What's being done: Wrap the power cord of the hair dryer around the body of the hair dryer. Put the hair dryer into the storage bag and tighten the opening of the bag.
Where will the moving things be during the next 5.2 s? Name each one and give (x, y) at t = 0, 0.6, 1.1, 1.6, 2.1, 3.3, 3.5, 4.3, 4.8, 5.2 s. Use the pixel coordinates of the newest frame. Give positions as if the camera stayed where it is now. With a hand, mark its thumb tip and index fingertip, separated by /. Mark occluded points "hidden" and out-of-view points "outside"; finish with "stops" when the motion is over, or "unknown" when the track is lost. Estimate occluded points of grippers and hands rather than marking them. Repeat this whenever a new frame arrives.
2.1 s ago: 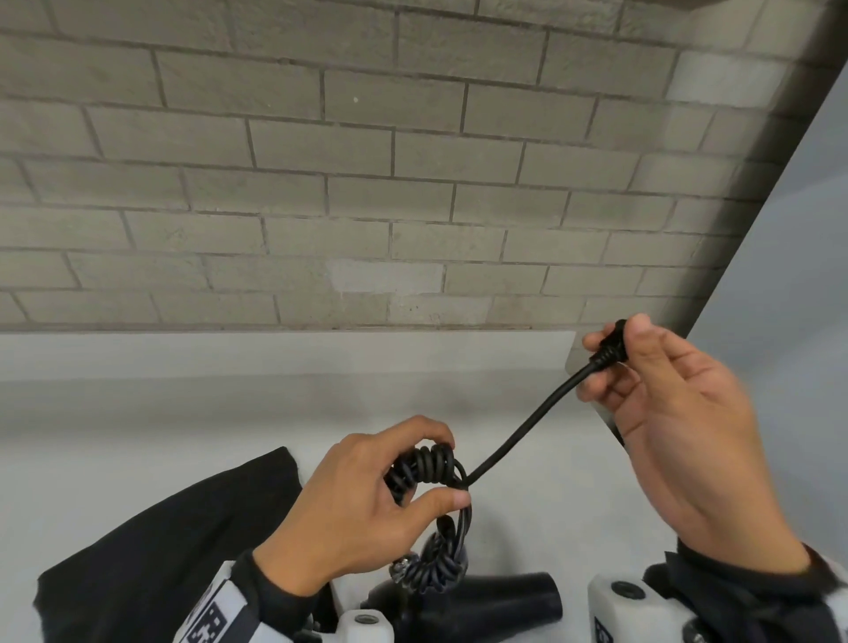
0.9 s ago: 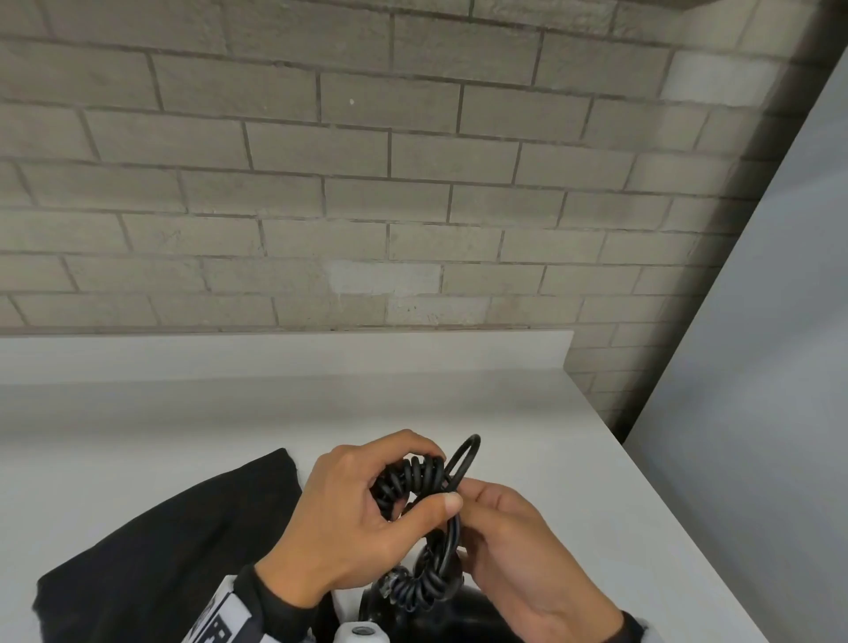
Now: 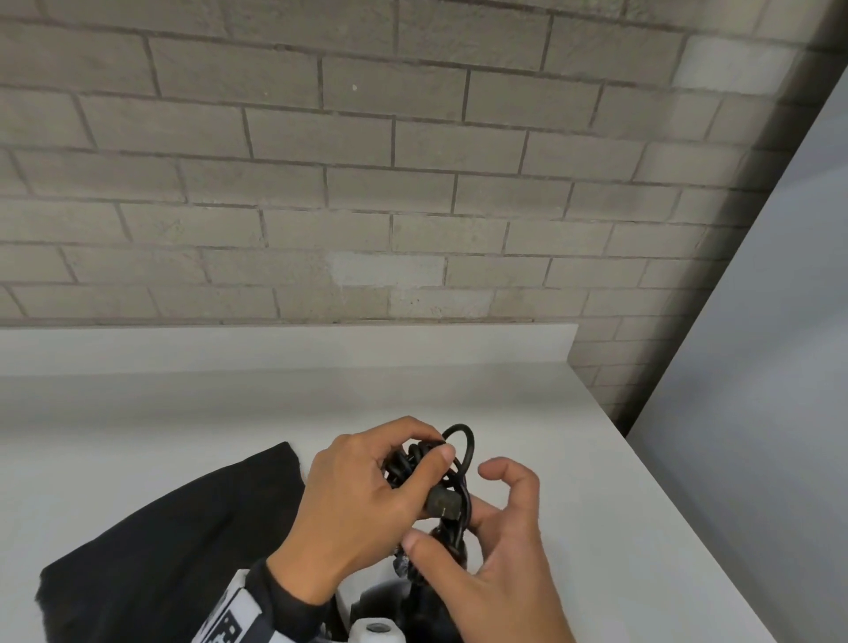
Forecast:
black hair dryer with coiled cord: (415, 605) (431, 606) (438, 609) (436, 621) (429, 607) (466, 561) (478, 564) (413, 561) (449, 529) (503, 456)
black drawstring storage bag: (170, 559) (170, 559) (170, 559) (170, 559) (170, 559) (170, 559) (170, 559) (170, 559) (170, 559) (222, 583)
left hand: (450, 454)/(449, 444) (452, 441)/(445, 451) (440, 442)/(441, 463) (473, 522)/(450, 475) (449, 463)/(451, 433) (527, 589)/(506, 503) (539, 590)/(518, 523) (538, 618)/(528, 501) (389, 590)/(377, 530) outside
right hand: (399, 554)/(464, 476) (457, 507)/(465, 484) (545, 528)/(558, 486) (559, 447)/(536, 438) (495, 573)/(496, 549) (532, 497)/(505, 490) (546, 504)/(514, 499) (536, 590)/(517, 557) (539, 566)/(535, 528) (538, 547)/(536, 531)

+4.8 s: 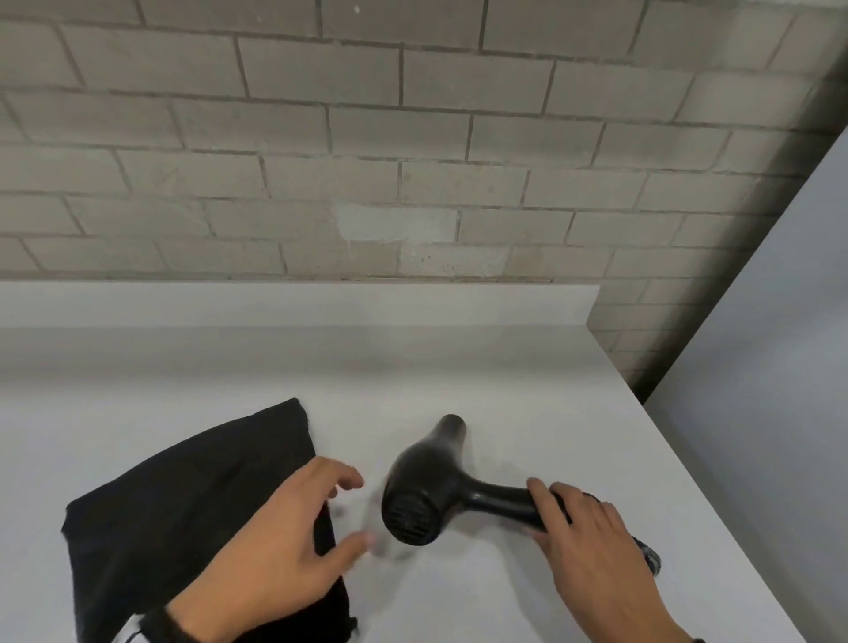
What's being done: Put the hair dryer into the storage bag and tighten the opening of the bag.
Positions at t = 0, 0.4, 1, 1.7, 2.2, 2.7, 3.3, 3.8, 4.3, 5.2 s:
black hair dryer with coiled cord: (450, 488) (508, 419) (548, 413) (497, 440) (448, 446) (427, 454) (466, 550) (436, 538) (435, 517) (441, 527)
black drawstring storage bag: (199, 524) (208, 536) (276, 485) (279, 453) (287, 431) (301, 419) (393, 434) (409, 431) (422, 423) (425, 426)
left hand: (383, 544)/(374, 486) (287, 629)/(311, 598) (371, 476)/(380, 462) (393, 412)/(408, 382) (398, 393)/(434, 377) (417, 376)/(448, 375) (432, 513)/(462, 532) (398, 531)/(420, 504) (396, 540)/(419, 486) (415, 597)/(444, 539)
right hand: (540, 528)/(538, 491) (540, 511)/(539, 494) (549, 518)/(533, 510) (512, 543)/(496, 540) (474, 538)/(460, 529) (454, 547)/(451, 543) (452, 509)/(439, 524) (445, 499)/(431, 507) (450, 470)/(442, 489) (445, 493)/(433, 488)

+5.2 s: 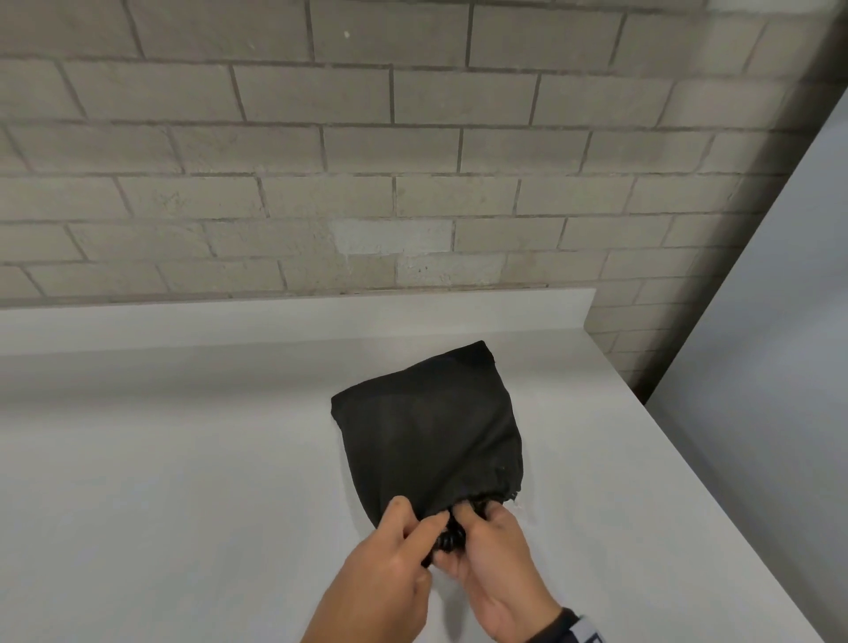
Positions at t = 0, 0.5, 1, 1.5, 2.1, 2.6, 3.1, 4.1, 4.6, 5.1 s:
black drawstring storage bag: (429, 435) (426, 451) (429, 470) (428, 467) (426, 450) (428, 460) (421, 462) (425, 455) (390, 439) (315, 379)
left hand: (427, 606)/(454, 547) (395, 591)/(429, 588) (384, 610)/(358, 601) (414, 597)/(387, 592) (387, 575)/(354, 560) (343, 567)/(347, 563) (282, 559)/(273, 574) (420, 511)/(369, 472) (398, 511)/(393, 465) (299, 417)/(295, 391)
right hand: (452, 501)/(440, 496) (417, 519)/(415, 537) (482, 577)/(499, 592) (508, 558)/(518, 532) (485, 538)/(487, 518) (520, 586)/(525, 556) (575, 580)/(568, 584) (436, 466)/(462, 473) (387, 456)/(398, 436) (293, 387)/(316, 386)

